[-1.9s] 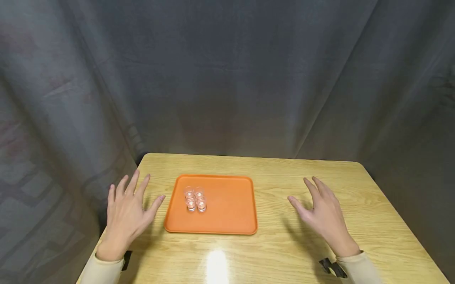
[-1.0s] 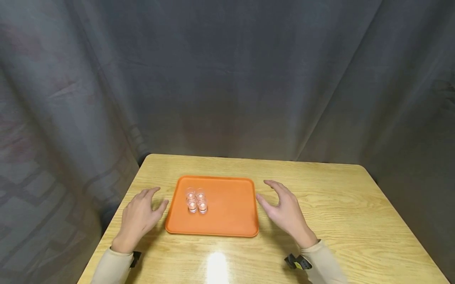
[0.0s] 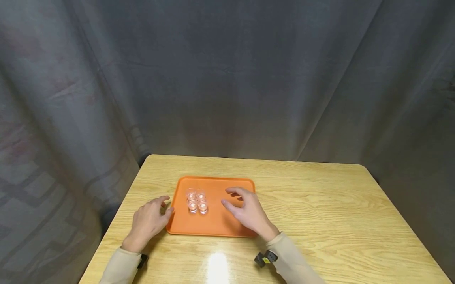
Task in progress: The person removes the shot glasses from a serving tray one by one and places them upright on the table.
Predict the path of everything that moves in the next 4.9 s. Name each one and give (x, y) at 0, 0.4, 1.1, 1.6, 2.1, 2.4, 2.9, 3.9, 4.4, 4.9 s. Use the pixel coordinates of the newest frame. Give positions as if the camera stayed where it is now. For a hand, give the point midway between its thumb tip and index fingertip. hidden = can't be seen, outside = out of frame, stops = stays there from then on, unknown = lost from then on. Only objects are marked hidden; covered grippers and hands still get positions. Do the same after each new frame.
clear shot glass: (203, 206) (203, 206) (203, 206) (203, 206) (203, 206) (203, 206) (206, 206) (229, 201) (239, 199) (250, 198)
right hand: (226, 198) (217, 200) (207, 201) (204, 204) (203, 205) (203, 205) (206, 205) (230, 199) (241, 196) (253, 194)

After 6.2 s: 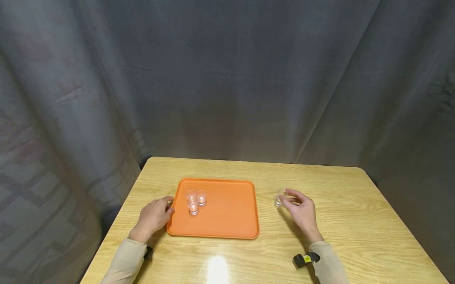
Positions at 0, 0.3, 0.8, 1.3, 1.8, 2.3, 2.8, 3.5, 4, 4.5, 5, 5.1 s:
clear shot glass: (279, 199) (287, 198) (298, 198) (306, 199) (311, 200) stops
right hand: (287, 195) (295, 196) (306, 195) (315, 196) (321, 198) (321, 199) (321, 199) (323, 198) (326, 192) (313, 188) (293, 186) (290, 186)

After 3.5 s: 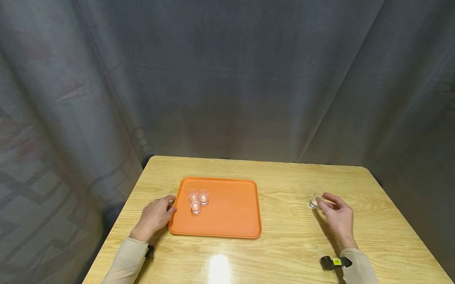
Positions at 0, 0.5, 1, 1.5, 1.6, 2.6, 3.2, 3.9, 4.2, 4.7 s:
right hand: (326, 198) (329, 192) (316, 188) (296, 186) (293, 185) (254, 190) (234, 195) (214, 199) (210, 199) (206, 198)

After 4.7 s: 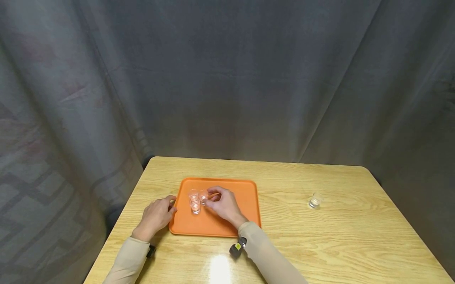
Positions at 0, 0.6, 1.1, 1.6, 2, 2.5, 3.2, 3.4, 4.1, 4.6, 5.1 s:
clear shot glass: (204, 198) (204, 197) (205, 198) (208, 198) (213, 198) (220, 198) (230, 197) (235, 196) (251, 194) (264, 194) (276, 197)
right hand: (206, 198) (205, 198) (205, 198) (209, 198) (214, 197) (221, 196) (233, 195) (238, 194) (257, 192) (271, 192) (283, 195)

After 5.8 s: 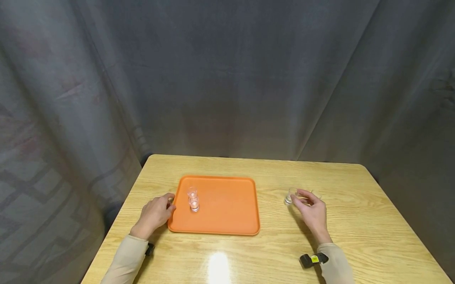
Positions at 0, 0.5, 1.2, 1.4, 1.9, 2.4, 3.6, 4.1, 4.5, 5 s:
clear shot glass: (289, 197) (298, 199) (313, 205) (317, 205) (322, 205) stops
right hand: (299, 195) (308, 198) (324, 203) (328, 204) (334, 204) (334, 203) (327, 191) (308, 190) (288, 191) (267, 191)

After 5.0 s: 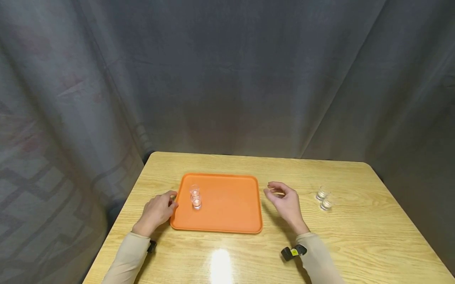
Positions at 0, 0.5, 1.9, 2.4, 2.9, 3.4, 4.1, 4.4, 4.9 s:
clear shot glass: (197, 201) (197, 201) (197, 201) (196, 202) (197, 201) (206, 199) (222, 195) (230, 194) (248, 194)
right hand: (270, 189) (243, 195) (198, 201) (196, 202) (197, 202) (206, 198) (223, 193) (233, 192) (252, 192)

